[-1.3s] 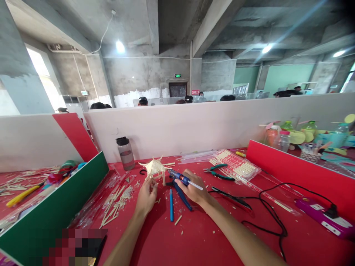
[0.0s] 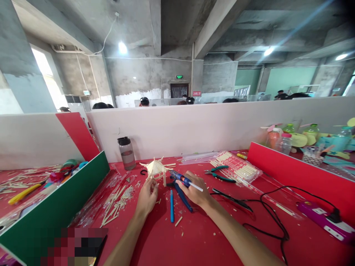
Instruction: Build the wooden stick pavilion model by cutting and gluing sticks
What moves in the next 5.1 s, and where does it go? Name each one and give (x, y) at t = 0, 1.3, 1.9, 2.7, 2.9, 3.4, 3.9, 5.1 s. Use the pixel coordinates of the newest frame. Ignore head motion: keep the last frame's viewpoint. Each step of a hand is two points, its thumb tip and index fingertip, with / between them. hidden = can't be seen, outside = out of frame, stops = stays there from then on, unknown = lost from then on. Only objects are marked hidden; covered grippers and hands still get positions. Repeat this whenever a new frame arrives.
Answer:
blue hot glue gun: (183, 179) (186, 178) (194, 166) (189, 178) (193, 164) (183, 178) (190, 165) (203, 165)
right hand: (178, 180)/(183, 184) (182, 178)/(185, 182) (190, 167)/(190, 171) (191, 180)/(184, 185) (194, 168)/(187, 175) (181, 185)/(180, 188) (188, 172)/(185, 174) (203, 172)/(206, 173)

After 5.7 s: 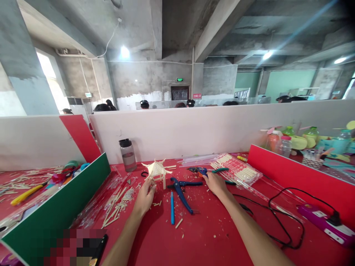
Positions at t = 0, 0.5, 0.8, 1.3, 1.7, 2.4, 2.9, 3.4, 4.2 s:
left hand: (155, 185)/(155, 190) (155, 185)/(155, 190) (155, 185)/(155, 190) (155, 184)/(156, 189) (155, 185)/(156, 188) (157, 186)/(158, 190) (156, 185)/(157, 186) (164, 185)/(164, 189) (168, 183)/(166, 190)
right hand: (204, 176)/(207, 178) (204, 177)/(206, 175) (195, 174)/(194, 173) (167, 185)/(165, 181) (166, 183)/(165, 182) (164, 189)/(165, 187) (164, 189)/(166, 189) stops

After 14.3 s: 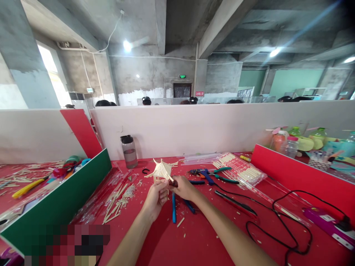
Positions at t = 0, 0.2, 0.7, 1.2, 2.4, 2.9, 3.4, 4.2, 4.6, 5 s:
left hand: (169, 181)/(163, 187) (169, 181)/(163, 187) (168, 180)/(162, 187) (167, 181)/(163, 185) (175, 187)/(170, 191) (183, 199)/(178, 202) (187, 237)/(181, 238) (183, 216)/(175, 226) (182, 200)/(179, 202) (169, 181)/(168, 186)
right hand: (165, 187)/(169, 187) (165, 187)/(169, 188) (166, 187)/(169, 187) (166, 187)/(169, 187) (165, 188)/(169, 187) (167, 187)/(170, 188) (169, 183)/(170, 184) stops

